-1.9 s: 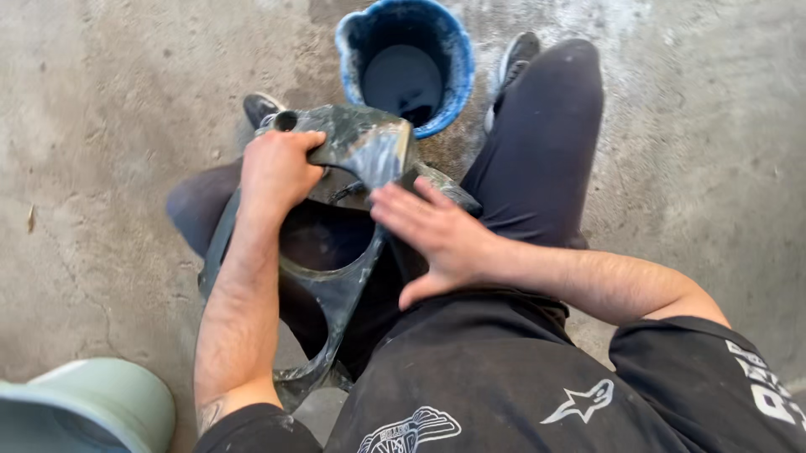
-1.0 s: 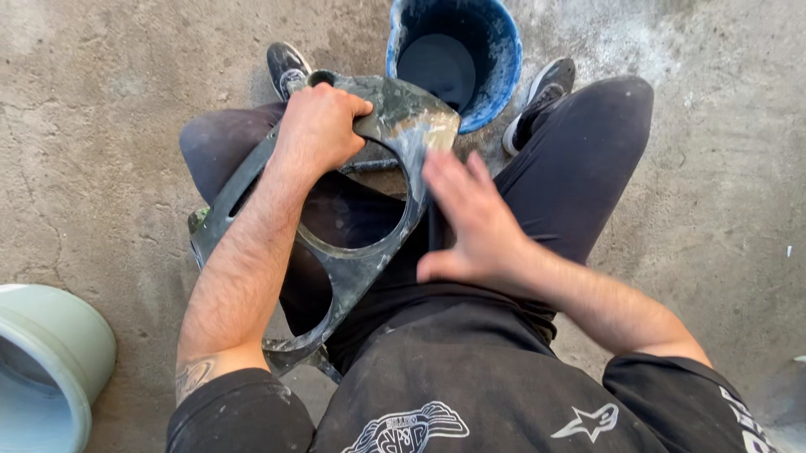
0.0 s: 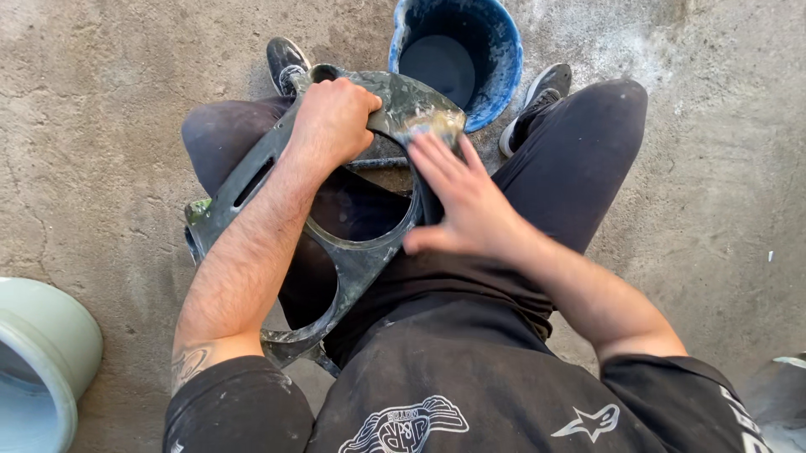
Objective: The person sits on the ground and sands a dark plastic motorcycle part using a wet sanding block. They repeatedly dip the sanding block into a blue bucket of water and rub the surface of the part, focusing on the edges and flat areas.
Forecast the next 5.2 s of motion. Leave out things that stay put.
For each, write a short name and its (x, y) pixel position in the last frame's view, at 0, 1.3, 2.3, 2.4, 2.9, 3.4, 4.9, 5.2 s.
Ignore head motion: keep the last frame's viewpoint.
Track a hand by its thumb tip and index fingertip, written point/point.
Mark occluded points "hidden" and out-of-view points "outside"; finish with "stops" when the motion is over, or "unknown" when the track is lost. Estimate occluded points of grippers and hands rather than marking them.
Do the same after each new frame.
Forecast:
black sanding block with sandpaper: (437, 189) (446, 194) (438, 170) (440, 158) (437, 168) (442, 207) (444, 226) (441, 239)
right hand: (395, 246)/(402, 138) (396, 229)/(408, 139) (393, 214)/(404, 130) (389, 230)/(409, 135) (388, 249)/(410, 144) (401, 274)/(419, 164) (417, 271)/(420, 173) (411, 280)/(414, 188)

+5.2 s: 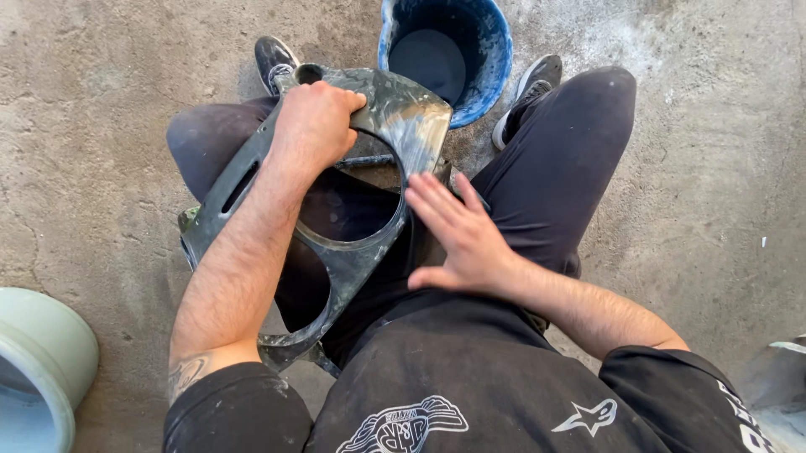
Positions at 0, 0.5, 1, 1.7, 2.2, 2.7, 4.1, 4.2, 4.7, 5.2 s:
black sanding block with sandpaper: (436, 229) (434, 179) (439, 219) (435, 188) (434, 237) (431, 198) (416, 148) (419, 148) (434, 180) (442, 206)
left hand: (345, 125)/(351, 117) (343, 121)/(349, 119) (344, 120)/(364, 102) (347, 121)/(366, 106) (352, 127)/(364, 105) (349, 118)/(358, 109) (355, 122)/(371, 106) (356, 121)/(369, 110) (350, 121)/(356, 112) (353, 114)/(361, 107)
right hand: (406, 271)/(406, 178) (394, 236)/(404, 147) (399, 285)/(413, 181) (386, 265)/(410, 159) (385, 279)/(401, 169) (371, 193)/(390, 111) (381, 228)/(389, 122) (402, 241)/(408, 144) (400, 248)/(416, 137) (387, 224)/(406, 122)

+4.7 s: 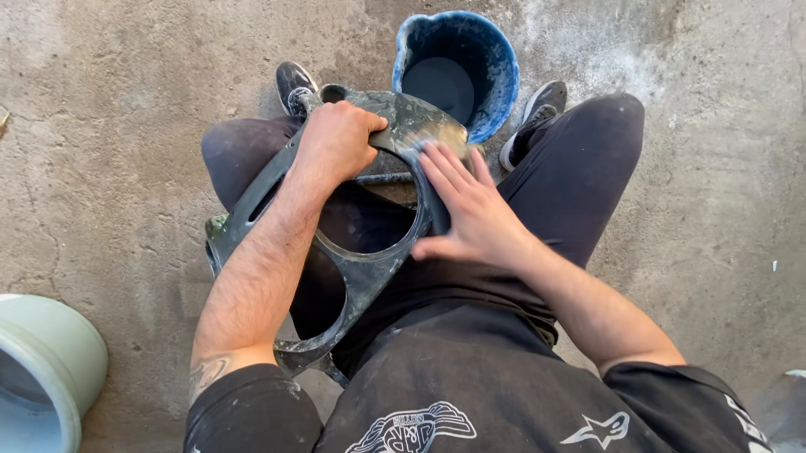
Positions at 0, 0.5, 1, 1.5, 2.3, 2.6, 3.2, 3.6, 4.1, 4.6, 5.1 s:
dark plastic motorcycle fairing: (326, 248) (332, 243) (332, 245) (331, 239) (327, 246) (325, 245) (322, 243) (319, 244) (339, 220) (341, 218) (336, 234)
black sanding block with sandpaper: (450, 195) (457, 220) (456, 224) (457, 193) (515, 216) (501, 244) (487, 211) (520, 134) (442, 106) (440, 119) hidden
left hand: (370, 138)/(375, 130) (373, 132)/(380, 126) (376, 137)/(383, 127) (378, 137)/(389, 125) (373, 139)/(390, 121) (371, 137)/(391, 119) (368, 140)/(388, 122) (365, 153)/(383, 132) (397, 123)/(406, 116) (378, 136)/(395, 111) (372, 113)/(384, 94)
right hand: (415, 259)/(434, 155) (403, 235)/(424, 140) (400, 232)/(417, 142) (399, 189)/(413, 119) (502, 218)/(500, 168) (460, 253)/(453, 185) (468, 216)/(479, 136) (497, 88)/(496, 80) (446, 78)/(454, 89) (456, 106)/(463, 107) (428, 50)/(433, 70)

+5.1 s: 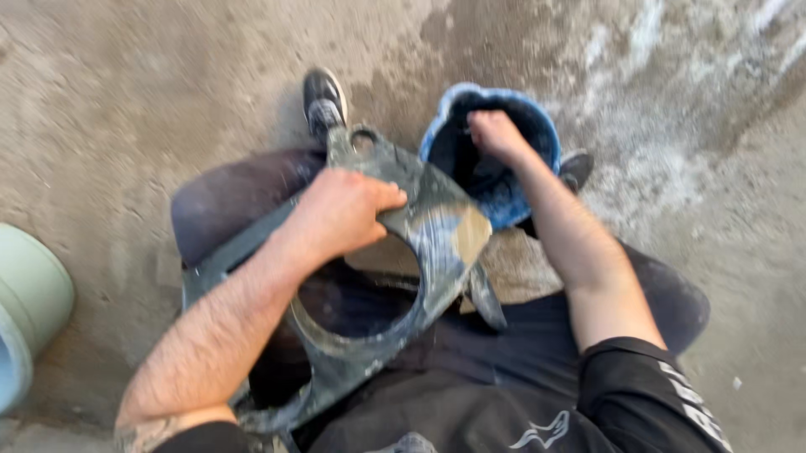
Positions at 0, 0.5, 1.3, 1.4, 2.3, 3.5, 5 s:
dark plastic motorcycle fairing: (306, 337) (320, 327) (305, 336) (304, 333) (286, 362) (266, 311) (261, 298)
left hand: (381, 204)/(400, 185) (397, 216)/(413, 190) (385, 229)/(404, 202) (384, 227)/(403, 199) (362, 243)/(400, 218) (345, 201)/(320, 124) (346, 192)/(334, 139)
right hand: (468, 116)/(467, 134) (446, 304)/(433, 251) (447, 361)/(424, 337) (450, 352)/(425, 320) (467, 235)/(459, 237) (464, 227)/(446, 202) (485, 122)/(489, 119)

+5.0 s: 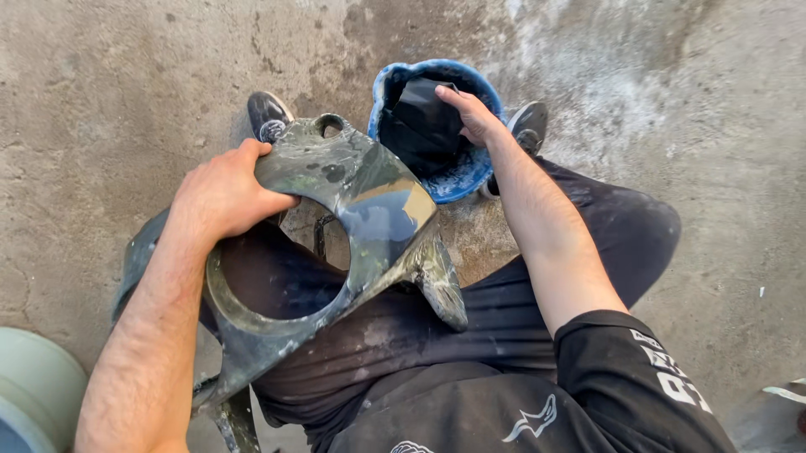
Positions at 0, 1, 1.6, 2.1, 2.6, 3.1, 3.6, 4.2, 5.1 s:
dark plastic motorcycle fairing: (239, 315) (258, 317) (246, 323) (277, 330) (260, 337) (270, 324) (278, 315) (283, 316) (286, 315)
black sanding block with sandpaper: (423, 123) (468, 136) (496, 157) (436, 234) (399, 240) (407, 237) (464, 203) (404, 247) (394, 280)
left hand: (295, 189)/(273, 143) (322, 202)/(307, 163) (298, 193)/(267, 147) (323, 224)/(273, 157) (288, 234)/(243, 203) (310, 217)/(290, 172) (342, 221)/(344, 186) (326, 215)/(345, 183) (322, 208)/(349, 180)
right hand: (425, 95)/(429, 93) (499, 158)/(505, 134) (495, 176)/(505, 164) (435, 290)/(433, 259) (451, 234)/(437, 225) (428, 266)/(401, 251) (449, 200)/(448, 166) (384, 302)/(375, 250) (374, 344)/(369, 258)

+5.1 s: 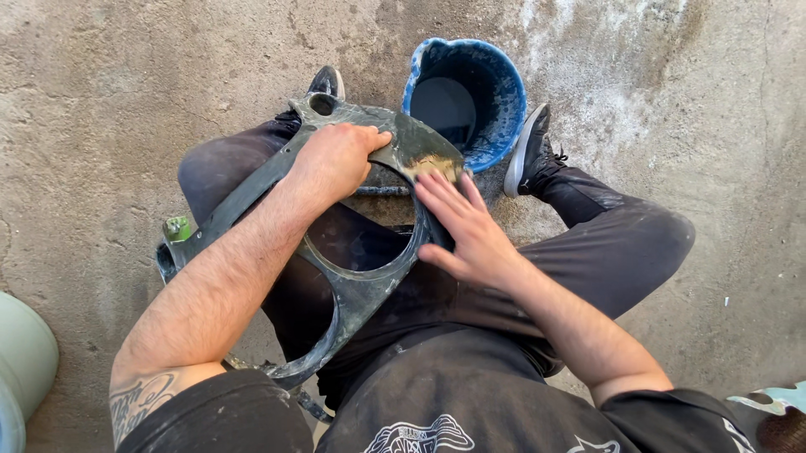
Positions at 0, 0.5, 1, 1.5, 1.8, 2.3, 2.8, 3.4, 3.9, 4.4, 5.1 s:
dark plastic motorcycle fairing: (315, 263) (317, 265) (315, 262) (317, 264) (332, 257) (332, 256) (352, 242) (338, 254) (327, 257) stops
black sanding block with sandpaper: (446, 210) (455, 217) (452, 196) (449, 204) (441, 196) (434, 190) (451, 193) (458, 209) (451, 194) (444, 183) (455, 197)
left hand: (362, 160)/(389, 138) (364, 158)/(384, 140) (366, 157)/(390, 141) (401, 150)/(397, 155) (408, 150)/(406, 162) (417, 142)/(406, 145) (371, 158)/(368, 160) (402, 170)/(395, 144) (396, 176)/(387, 146) (402, 175)/(394, 148) (403, 174)/(395, 148)
right hand: (424, 267)/(420, 192) (423, 250)/(419, 183) (429, 239)/(420, 181) (441, 287)/(441, 190) (439, 266)/(439, 179) (441, 291)/(441, 180) (421, 282)/(418, 187) (404, 253)/(405, 160) (409, 264)/(411, 172) (420, 290)/(422, 180) (404, 259)/(410, 163)

